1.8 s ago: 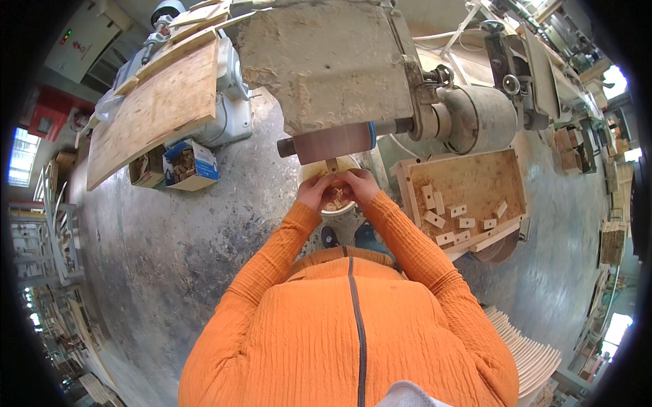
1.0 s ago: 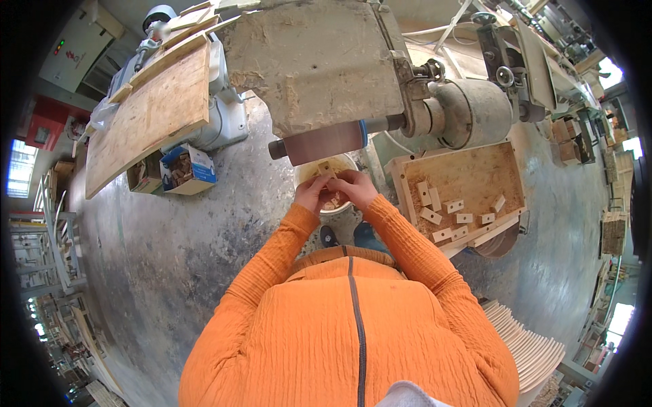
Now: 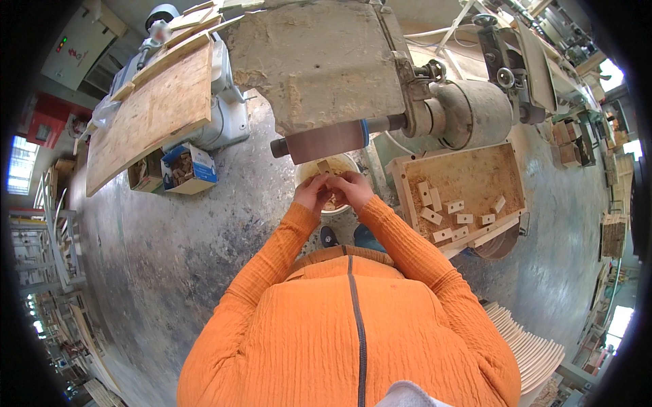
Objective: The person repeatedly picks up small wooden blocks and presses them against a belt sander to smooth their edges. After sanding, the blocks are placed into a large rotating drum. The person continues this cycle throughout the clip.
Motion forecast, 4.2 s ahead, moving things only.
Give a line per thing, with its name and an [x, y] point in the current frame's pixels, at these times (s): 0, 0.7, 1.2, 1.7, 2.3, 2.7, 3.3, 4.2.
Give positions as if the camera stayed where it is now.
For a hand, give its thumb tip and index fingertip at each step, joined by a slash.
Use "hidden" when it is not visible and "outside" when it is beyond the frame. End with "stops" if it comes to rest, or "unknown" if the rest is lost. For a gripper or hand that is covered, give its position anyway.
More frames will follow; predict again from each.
small wooden block with holes: [325, 169] [323, 184] hidden hidden hidden hidden hidden hidden
small wooden block with holes: [424, 193] [424, 193] [435, 175] [355, 183] [336, 185] [339, 192] [333, 194] [333, 177]
left hand: [323, 175]/[328, 175] [317, 184]/[310, 178] [348, 197]/[348, 192] [359, 194]/[359, 182] [330, 187]/[341, 185] [332, 196]/[337, 192] [327, 189]/[328, 181] [330, 181]/[333, 175]
right hand: [330, 179]/[331, 185] [379, 183]/[380, 177] [434, 181]/[433, 174] [364, 182]/[362, 176] [349, 188]/[338, 190] [350, 189]/[343, 180] [340, 198]/[337, 198] [336, 183]/[339, 184]

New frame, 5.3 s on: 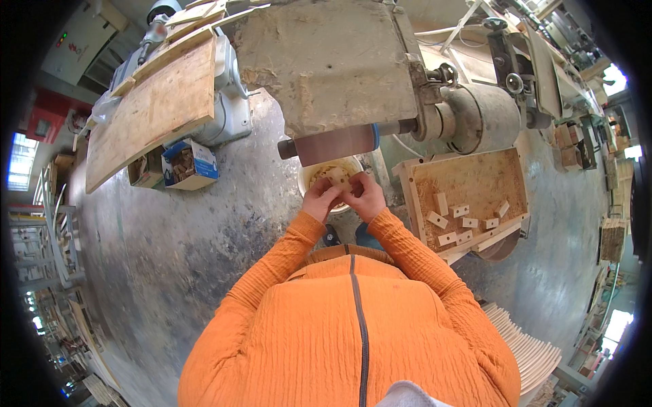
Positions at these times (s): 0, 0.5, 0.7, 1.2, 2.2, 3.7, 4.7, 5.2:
small wooden block with holes: [339, 180] [331, 169] [331, 171] [343, 198] [340, 186] [335, 169] [337, 174] [342, 173]
left hand: [336, 184]/[339, 178] [328, 174]/[334, 172] [327, 177]/[332, 173] [337, 190]/[345, 190] [336, 193]/[333, 185] [331, 177]/[335, 175] stops
right hand: [341, 191]/[348, 183] [340, 172]/[336, 178] [338, 177]/[335, 181] [354, 198]/[349, 191] [346, 195]/[344, 190] [342, 175]/[339, 179] [342, 179]/[340, 183] [346, 179]/[345, 179]

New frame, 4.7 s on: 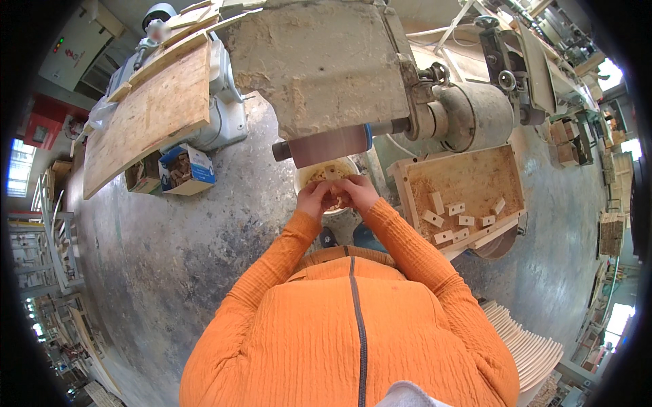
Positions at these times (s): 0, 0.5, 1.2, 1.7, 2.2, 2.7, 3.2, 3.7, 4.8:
small wooden block with holes: [332, 176] [336, 175] [328, 169] [323, 187] hidden hidden hidden hidden hidden
small wooden block with holes: [437, 202] [437, 202] [437, 202] [437, 202] [438, 200] [388, 199] [339, 188] [328, 168] [330, 176]
left hand: [327, 181]/[331, 182] [329, 183]/[333, 179] [321, 175]/[325, 174] [315, 188]/[306, 179] [343, 200]/[343, 196] [375, 203]/[389, 194] [337, 183]/[343, 185] [322, 173]/[326, 170] [326, 182]/[329, 176]
right hand: [337, 181]/[335, 185] [341, 181]/[340, 181] [331, 172]/[331, 178] [373, 188]/[375, 180] [436, 205]/[445, 198] [396, 199]/[376, 199] [345, 189]/[343, 190] [333, 169]/[330, 175] [335, 182]/[334, 182]

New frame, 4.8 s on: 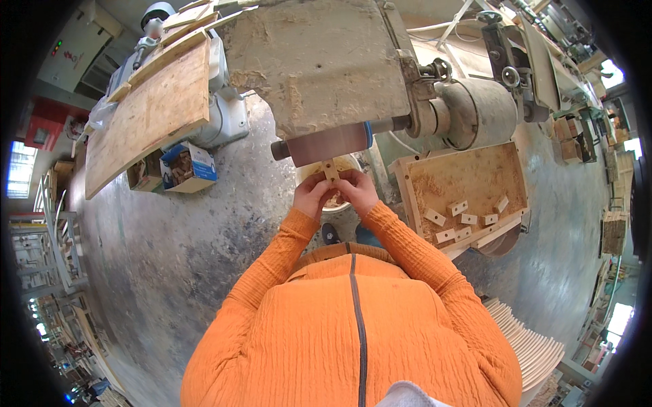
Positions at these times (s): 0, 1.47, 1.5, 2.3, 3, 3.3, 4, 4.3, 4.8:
small wooden block with holes: [331, 173] [341, 189] [343, 187] [330, 166] [334, 174] [330, 168] [329, 176] [329, 178] [327, 172]
left hand: [328, 179]/[331, 172] [333, 192]/[330, 186] [333, 193]/[330, 188] [324, 174]/[329, 173] [327, 178]/[332, 176] [326, 176]/[331, 173] [330, 183]/[335, 179] [322, 179]/[328, 176] [324, 182]/[327, 175]
right hand: [337, 178]/[336, 179] [351, 178]/[347, 175] [352, 175]/[348, 173] [337, 169]/[334, 177] [336, 182]/[335, 187] [336, 173]/[334, 180] [333, 186]/[339, 184] [334, 182]/[333, 184] [333, 177]/[331, 178]

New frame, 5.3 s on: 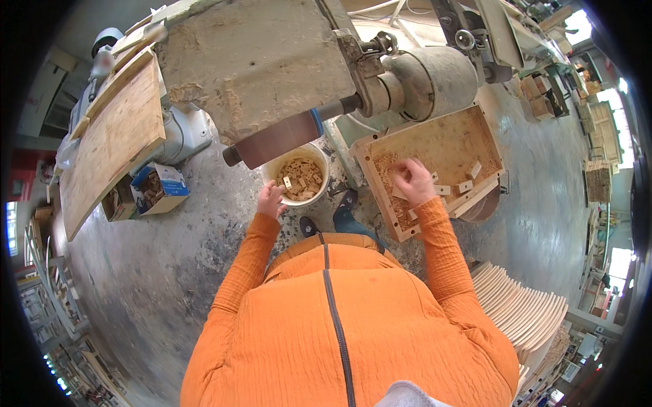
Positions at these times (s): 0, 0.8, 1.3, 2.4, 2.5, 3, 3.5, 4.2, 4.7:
small wooden block with holes: [400, 192] [370, 176] [294, 172] [285, 175] [282, 173] [286, 171] [282, 172] [297, 181] [296, 181]
left hand: [280, 184]/[276, 181] [338, 189]/[341, 183] [293, 176]/[298, 173] [282, 178]/[288, 177] [281, 176]/[287, 175] [284, 176]/[288, 174] [283, 176]/[290, 176] [288, 181]/[289, 174] [295, 188]/[297, 186]
right hand: [398, 176]/[398, 166] [371, 184]/[376, 177] [304, 175]/[301, 180] [295, 179]/[295, 181] [294, 174]/[294, 180] [295, 179]/[300, 177] [291, 175]/[293, 181] [305, 185]/[303, 176] [308, 179]/[305, 181]

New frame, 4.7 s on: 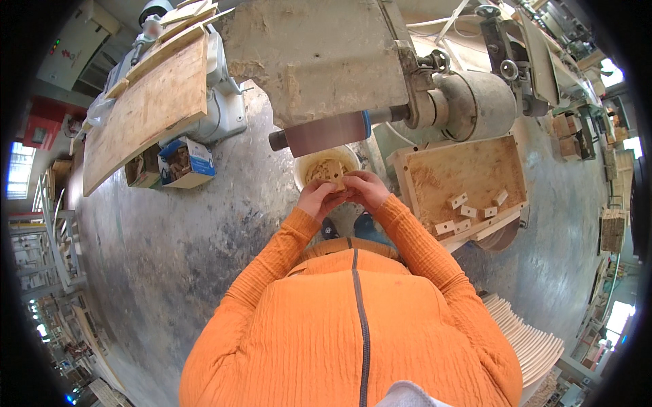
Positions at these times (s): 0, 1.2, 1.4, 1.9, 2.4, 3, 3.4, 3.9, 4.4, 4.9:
small wooden block with holes: [336, 177] [328, 158] [328, 164] [330, 168] [327, 160] [335, 171] [335, 174] [333, 159] [338, 168] hidden
left hand: [332, 184]/[333, 183] [321, 164]/[326, 165] [322, 170]/[326, 167] [325, 171]/[329, 170] [323, 169]/[328, 165] [330, 177]/[332, 169] [330, 179]/[334, 174] [327, 166]/[332, 166] [331, 171]/[335, 168] [327, 183]/[327, 180]
right hand: [346, 178]/[342, 180] [334, 164]/[331, 170] [334, 169]/[331, 173] [335, 176]/[336, 179] [335, 167]/[335, 174] [337, 182]/[345, 176] [338, 184]/[345, 175] [339, 166]/[338, 174] [344, 177]/[342, 175] [465, 195]/[465, 185]

